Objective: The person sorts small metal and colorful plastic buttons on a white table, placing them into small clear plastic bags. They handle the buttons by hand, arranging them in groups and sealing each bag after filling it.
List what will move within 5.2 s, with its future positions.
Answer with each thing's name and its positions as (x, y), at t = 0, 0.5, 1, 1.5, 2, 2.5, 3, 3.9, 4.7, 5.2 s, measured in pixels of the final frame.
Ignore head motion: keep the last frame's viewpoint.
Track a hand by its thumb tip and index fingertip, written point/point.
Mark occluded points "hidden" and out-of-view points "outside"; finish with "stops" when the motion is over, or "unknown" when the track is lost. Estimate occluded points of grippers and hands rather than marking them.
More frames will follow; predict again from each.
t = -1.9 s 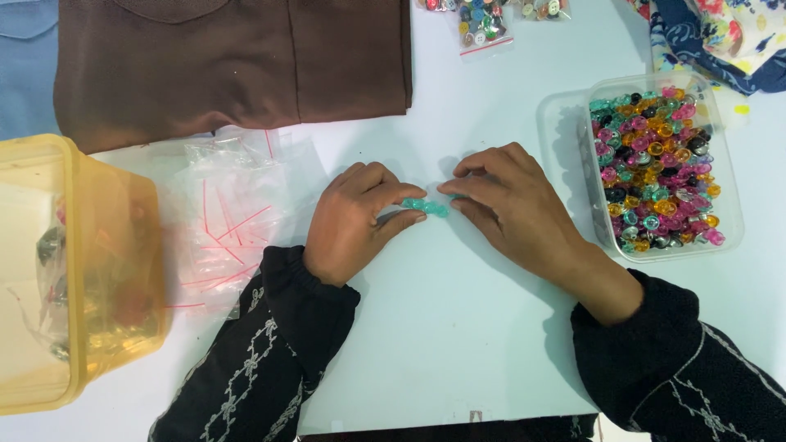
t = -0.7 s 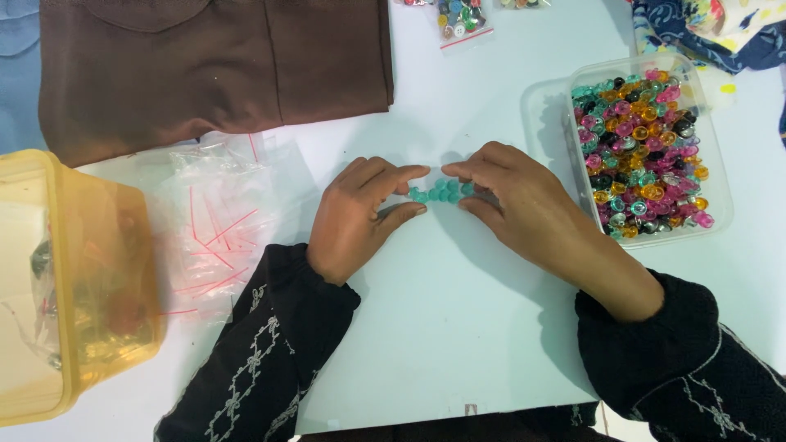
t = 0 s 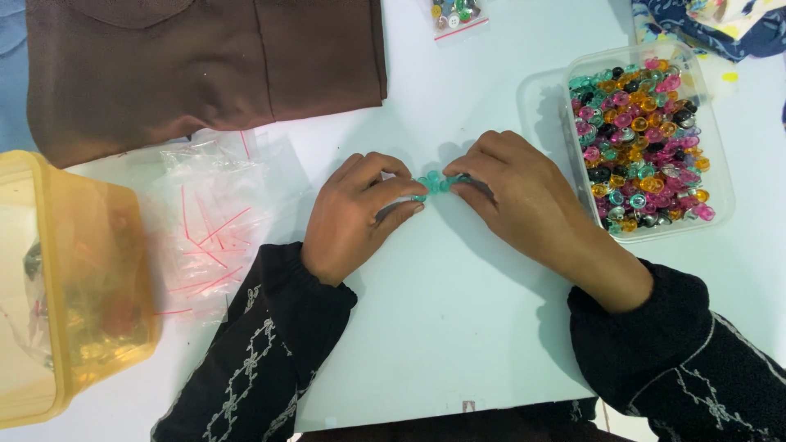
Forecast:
bunch of teal plastic buttons: (436, 184) (426, 187) (423, 194) (430, 185) (427, 188) stops
left hand: (421, 200)/(423, 192) (408, 198)/(414, 190) (407, 199)/(406, 189) (406, 198)/(410, 179) (407, 198)/(410, 179) (408, 199)/(412, 175) (410, 200)/(416, 173) (413, 201)/(418, 169) (243, 182)/(233, 145) (222, 169)/(222, 145)
right hand: (455, 186)/(448, 171) (439, 191)/(424, 173) (431, 199)/(417, 179) (466, 185)/(447, 159) (451, 201)/(436, 167) (457, 182)/(443, 161) (440, 200)/(427, 169) (435, 206)/(425, 169) (407, 213)/(385, 168) (294, 212)/(278, 194)

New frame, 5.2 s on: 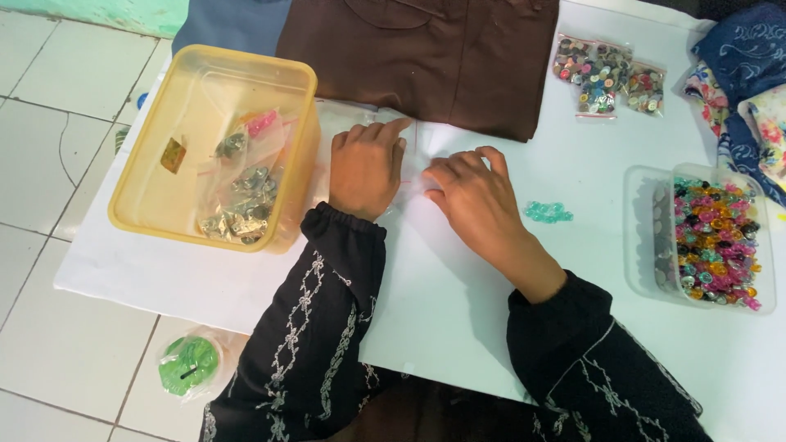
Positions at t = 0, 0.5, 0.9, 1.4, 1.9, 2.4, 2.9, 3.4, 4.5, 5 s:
small clear zip bag: (415, 178) (425, 160) (428, 151) (502, 117) (500, 137) (547, 184) (546, 211) (538, 216) (562, 188) (546, 194)
left hand: (401, 139)/(407, 123) (405, 119)/(398, 119) (427, 153)/(423, 115) (444, 146)/(439, 119) (437, 172)/(439, 166) (552, 164)/(547, 176) (553, 212)/(557, 209) (543, 215)/(533, 213) (531, 229)/(522, 141) (509, 215)/(565, 160)
right hand: (432, 192)/(428, 174) (457, 163)/(449, 165) (462, 147)/(450, 148) (534, 124)/(521, 124) (529, 142)/(516, 144) (552, 215)/(538, 210) (558, 222)/(553, 220) (555, 228)/(552, 217) (594, 205)/(586, 208) (568, 215)/(563, 212)

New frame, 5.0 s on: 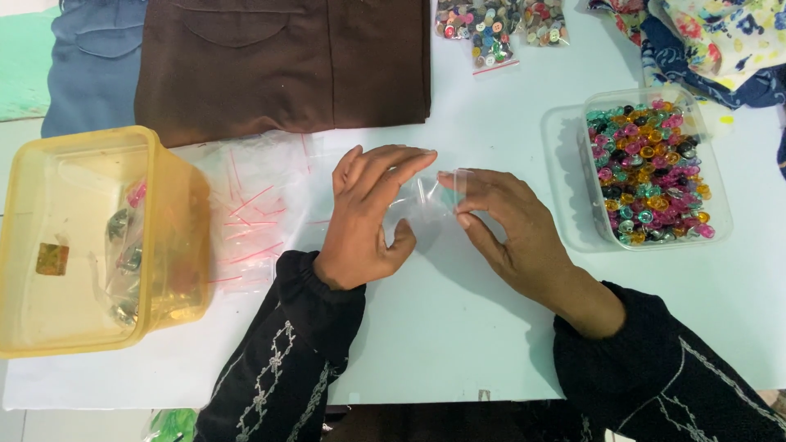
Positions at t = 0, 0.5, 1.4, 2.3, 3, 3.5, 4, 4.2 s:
bunch of teal plastic buttons: (460, 193) (460, 193) (455, 194) (466, 203) (459, 208) (416, 231) hidden hidden
small clear zip bag: (430, 194) (428, 212) (408, 194) (423, 207) (423, 212) (414, 202) (424, 207) (432, 212)
left hand: (407, 223)/(433, 154) (447, 220)/(446, 183) (431, 202)/(413, 161) (450, 218)/(438, 180) (443, 218)/(438, 182) (435, 206)/(419, 166) (447, 218)/(435, 178) (454, 228)/(444, 185)
right hand: (458, 212)/(453, 209) (443, 238)/(428, 223) (467, 226)/(438, 206) (478, 194)/(465, 187) (466, 188)/(431, 178) (469, 224)/(451, 211) (476, 200)/(463, 193) (476, 185)/(467, 177)

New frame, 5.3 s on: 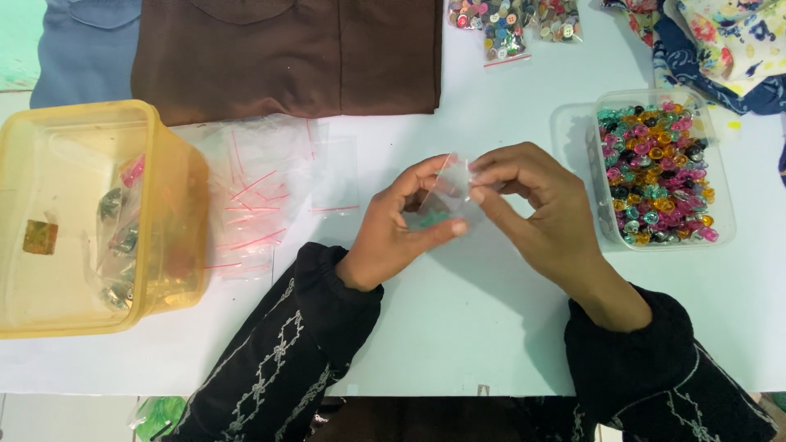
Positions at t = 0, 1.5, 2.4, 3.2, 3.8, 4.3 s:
bunch of teal plastic buttons: (429, 220) (446, 209) (446, 228) (445, 227) (448, 215) (450, 212)
small clear zip bag: (443, 196) (461, 187) (447, 205) (448, 212) (452, 203) (452, 201)
left hand: (462, 226)/(450, 160) (460, 218)/(464, 191) (448, 186)/(460, 186) (450, 198)/(448, 193) stops
right hand: (475, 191)/(473, 182) (497, 168)/(490, 169) (474, 179)/(473, 175) (460, 197)/(462, 195) (463, 196)/(466, 193) (463, 193)/(466, 189)

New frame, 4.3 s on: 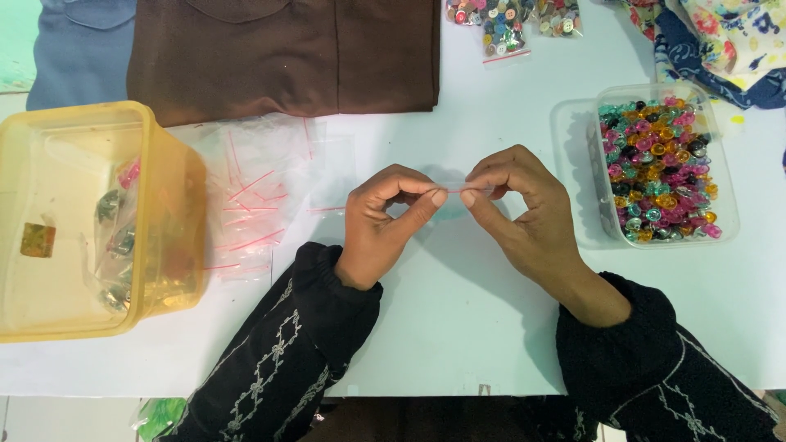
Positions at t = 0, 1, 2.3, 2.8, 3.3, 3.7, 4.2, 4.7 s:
bunch of teal plastic buttons: (448, 211) (483, 179) (447, 198) (452, 206) (446, 218) (437, 222) (452, 205) (426, 156)
small clear zip bag: (451, 200) (453, 179) (440, 186) (443, 187) (450, 201) (445, 202) (459, 183) (428, 178)
left hand: (445, 195)/(440, 192) (425, 182)/(422, 162) (438, 191)/(433, 159) (451, 202)/(441, 162) (446, 189)/(448, 182) (439, 183)/(441, 185) (419, 173)/(425, 171) (418, 164)/(431, 153)
right hand: (462, 192)/(465, 188) (492, 173)/(487, 153) (458, 198)/(460, 206) (462, 190)/(461, 202) (468, 185)/(465, 190) (468, 186)/(465, 188) (496, 163)/(491, 169) (455, 214)/(447, 211)

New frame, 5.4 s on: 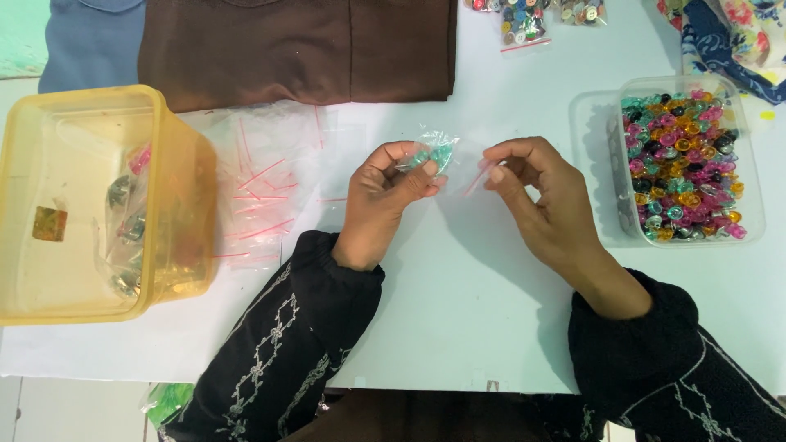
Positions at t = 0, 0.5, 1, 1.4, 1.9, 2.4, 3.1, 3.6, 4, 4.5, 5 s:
bunch of teal plastic buttons: (430, 157) (443, 159) (463, 177) (466, 176) (464, 194) (467, 196) (456, 193) (445, 198) (445, 210) (138, 265) (122, 192)
small clear zip bag: (446, 165) (467, 163) (480, 171) (480, 168) (476, 179) (471, 177) (461, 176) (452, 184) (447, 194) (87, 246) (82, 197)
left hand: (436, 166)/(428, 149) (441, 178)/(433, 142) (461, 189)/(462, 176) (465, 193)/(461, 174) (476, 205)/(473, 188) (466, 200)/(458, 160) (450, 194)/(451, 145) (452, 205)/(445, 140) (434, 212)/(433, 160) (38, 275)/outside (148, 222)/(155, 203)
right hand: (497, 167)/(487, 157) (496, 166)/(507, 130) (468, 199)/(481, 151) (474, 190)/(482, 157) (488, 175)/(488, 149) (510, 152)/(498, 154) (492, 166)/(492, 149) (485, 168)/(482, 161) (472, 183)/(465, 171) (152, 205)/(151, 181) (137, 197)/(101, 184)

